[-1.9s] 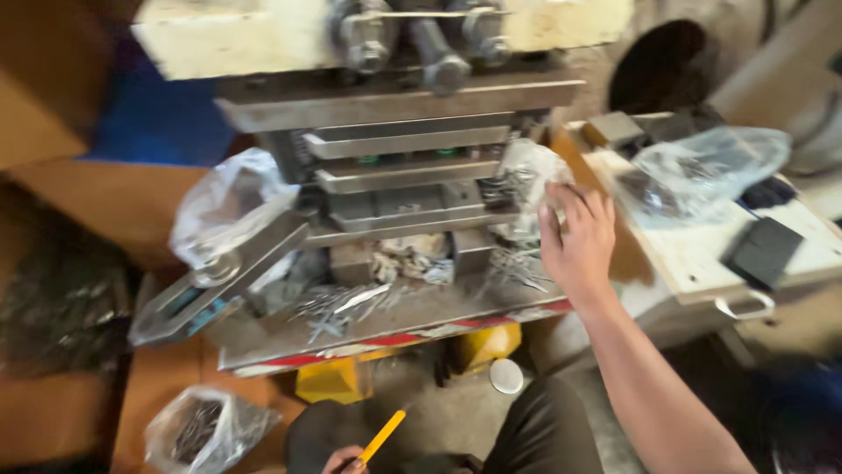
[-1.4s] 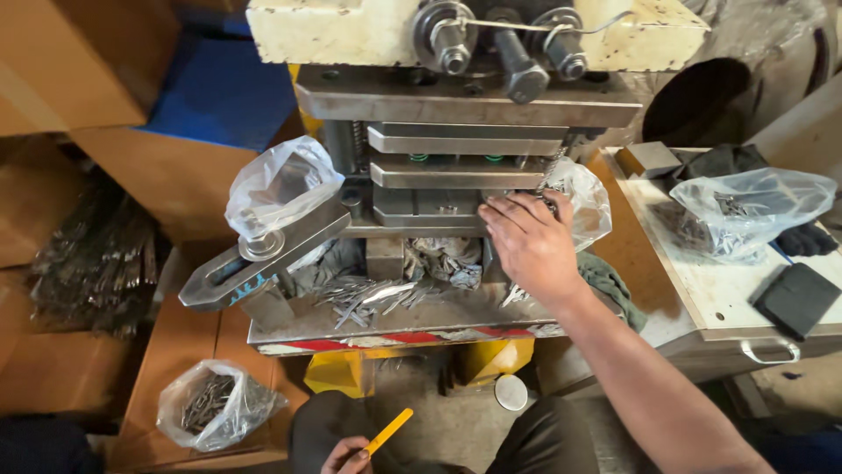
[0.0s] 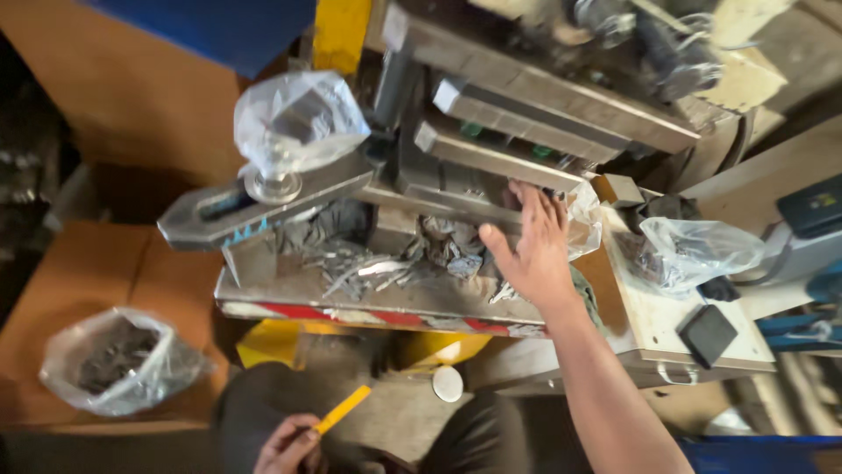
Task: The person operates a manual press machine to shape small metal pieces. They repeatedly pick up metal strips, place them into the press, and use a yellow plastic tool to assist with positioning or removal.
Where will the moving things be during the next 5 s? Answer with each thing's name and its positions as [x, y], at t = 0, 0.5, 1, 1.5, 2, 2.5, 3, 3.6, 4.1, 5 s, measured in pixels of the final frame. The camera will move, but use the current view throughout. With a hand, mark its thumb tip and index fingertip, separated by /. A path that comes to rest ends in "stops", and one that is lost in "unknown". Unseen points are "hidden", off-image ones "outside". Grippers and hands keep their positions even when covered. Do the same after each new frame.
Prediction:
right hand: [483, 229]/[521, 179] [471, 198]/[512, 169] [452, 178]/[490, 150] [475, 212]/[516, 156] [466, 200]/[503, 156] [465, 206]/[513, 163] [445, 214]/[498, 163] [510, 303]/[510, 290] [500, 305]/[497, 302] [477, 318]/[481, 299]

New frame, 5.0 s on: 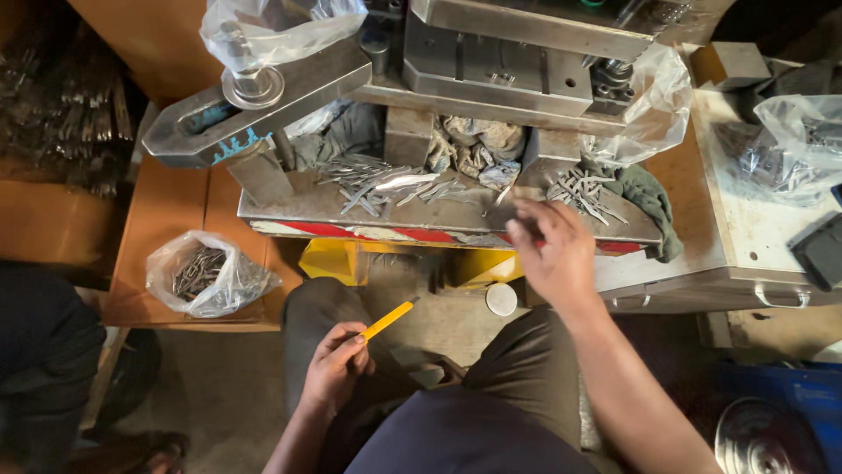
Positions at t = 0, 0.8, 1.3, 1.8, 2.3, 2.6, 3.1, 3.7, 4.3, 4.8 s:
yellow plastic tool: [387, 320] [382, 307] [374, 310] [369, 316] [367, 318] [366, 317] [364, 315] [370, 314] [368, 316] [375, 307]
small metal strip: [499, 200] [530, 192] hidden hidden hidden hidden hidden hidden hidden hidden
left hand: [358, 340]/[363, 331] [354, 329]/[358, 319] [350, 333]/[354, 324] [344, 339]/[348, 331] [342, 341]/[346, 332] [340, 339]/[345, 331] [338, 338]/[344, 330] [346, 337]/[350, 330] [343, 339]/[348, 331] [349, 329]/[352, 321]
right hand: [509, 222]/[516, 200] [535, 204]/[543, 188] [460, 76]/[509, 1] [454, 49]/outside [453, 42]/outside [459, 37]/outside [470, 60]/outside [452, 86]/outside [469, 81]/outside [481, 85]/[544, 2]

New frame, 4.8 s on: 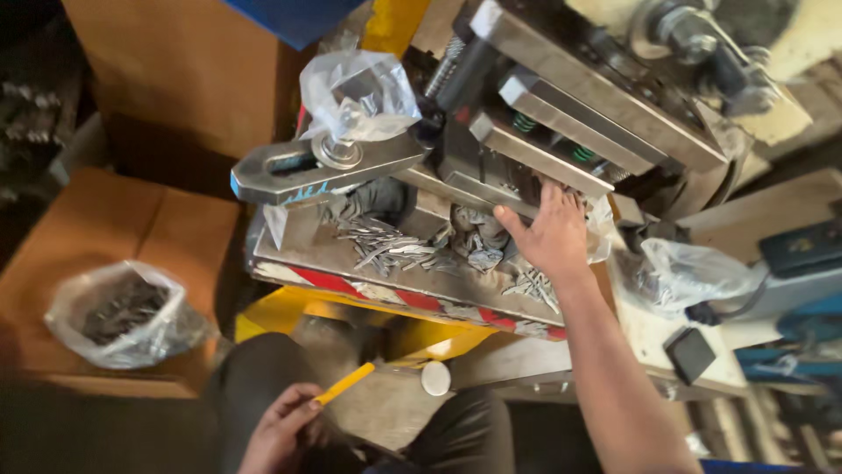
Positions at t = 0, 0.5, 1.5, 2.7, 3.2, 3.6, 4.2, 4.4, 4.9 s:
yellow plastic tool: [345, 383] [345, 383] [358, 403] [519, 194] [532, 201] [499, 186] [507, 188] [531, 200] [358, 377]
left hand: [315, 406]/[317, 398] [315, 397]/[321, 382] [339, 409]/[349, 383] [504, 198]/[505, 191] [512, 209]/[514, 203] [481, 185]/[484, 179] [499, 186]/[499, 184] [511, 201]/[512, 194] [324, 387]/[331, 380]
right hand: [497, 209]/[543, 168] [507, 286]/[509, 278] [508, 308]/[508, 306] [517, 322]/[520, 322] [517, 324]/[521, 321] [517, 323]/[523, 322] [514, 321]/[522, 322] [511, 319]/[513, 316] [555, 267]/[586, 224]

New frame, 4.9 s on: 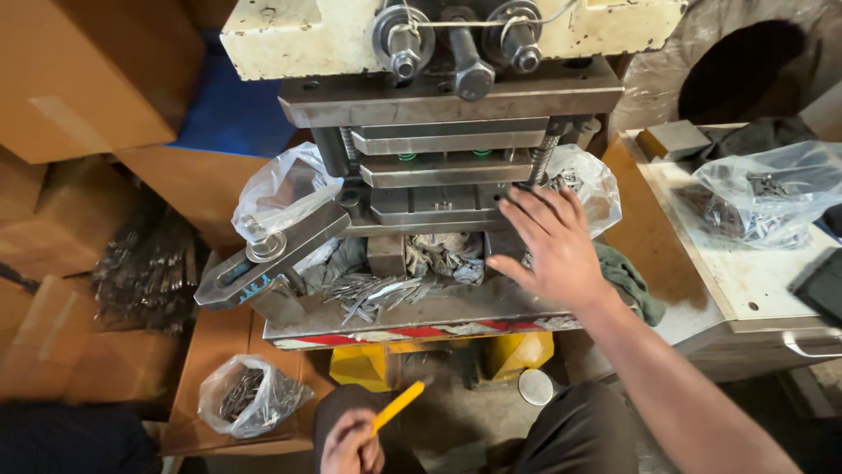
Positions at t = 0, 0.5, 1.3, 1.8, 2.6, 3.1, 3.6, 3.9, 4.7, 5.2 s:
left hand: [367, 422]/[372, 413] [373, 438]/[377, 431] [378, 433]/[381, 420] [380, 427]/[384, 413] [381, 434]/[384, 421] [379, 435]/[383, 424] [375, 433]/[378, 424] [370, 434]/[374, 427] [368, 433]/[373, 426] [364, 430]/[370, 422]
right hand: [492, 261]/[508, 205] [450, 228]/[487, 182] [492, 225]/[506, 192] [604, 195]/[611, 177] [483, 218]/[475, 203] [479, 211]/[484, 189] [431, 226]/[464, 172] [435, 197]/[463, 156] stops

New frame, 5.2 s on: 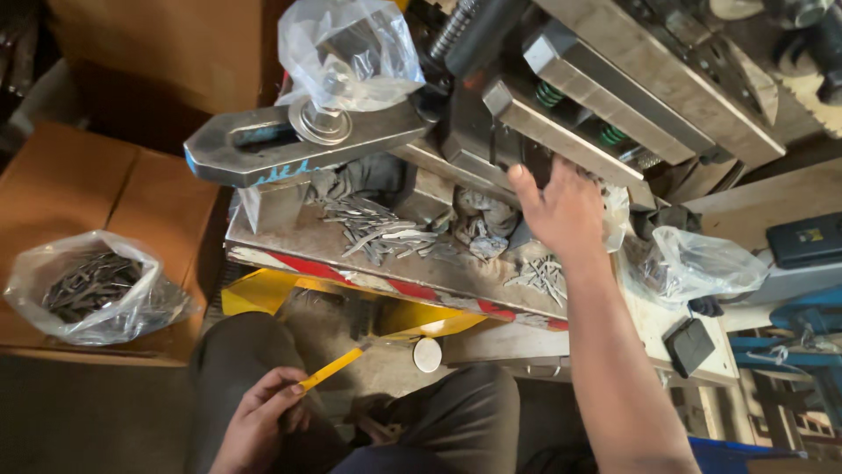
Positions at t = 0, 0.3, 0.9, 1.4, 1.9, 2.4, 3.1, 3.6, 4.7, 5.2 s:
small metal strip: hidden hidden hidden [516, 302] [564, 202] hidden hidden hidden hidden hidden
right hand: [515, 173]/[559, 143] [504, 179]/[547, 150] [496, 320]/[521, 293] [522, 329]/[522, 318] [558, 234]/[568, 216] [511, 159]/[546, 133] [507, 161]/[550, 133] [505, 169]/[555, 134] [508, 198]/[572, 154] [507, 186]/[560, 139]

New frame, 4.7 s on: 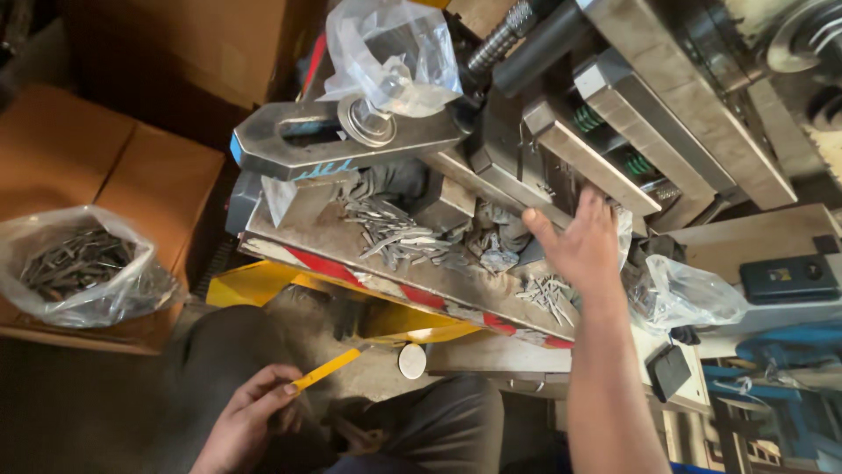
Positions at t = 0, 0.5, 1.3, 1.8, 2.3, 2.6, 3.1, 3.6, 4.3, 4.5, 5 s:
yellow plastic tool: [325, 370] [323, 372] [361, 319] [513, 153] [493, 177] [445, 220] [355, 292] [472, 207] [514, 169] [509, 174] [501, 171]
left hand: [287, 392]/[298, 384] [286, 391]/[297, 381] [309, 349]/[322, 337] [490, 149]/[496, 146] [460, 193]/[464, 185] [403, 255]/[409, 245] [311, 329]/[318, 321] [427, 227]/[433, 223] [489, 165]/[490, 163] [481, 172]/[484, 169] [474, 179]/[475, 176]
right hand: [527, 215]/[589, 179] [527, 203]/[580, 164] [515, 209]/[558, 145] [515, 205]/[548, 142] [528, 209]/[544, 151] [534, 201]/[538, 173] [494, 94]/[495, 61] [515, 217]/[563, 164] [518, 216]/[567, 162] [516, 214]/[565, 161] [510, 211]/[553, 166]

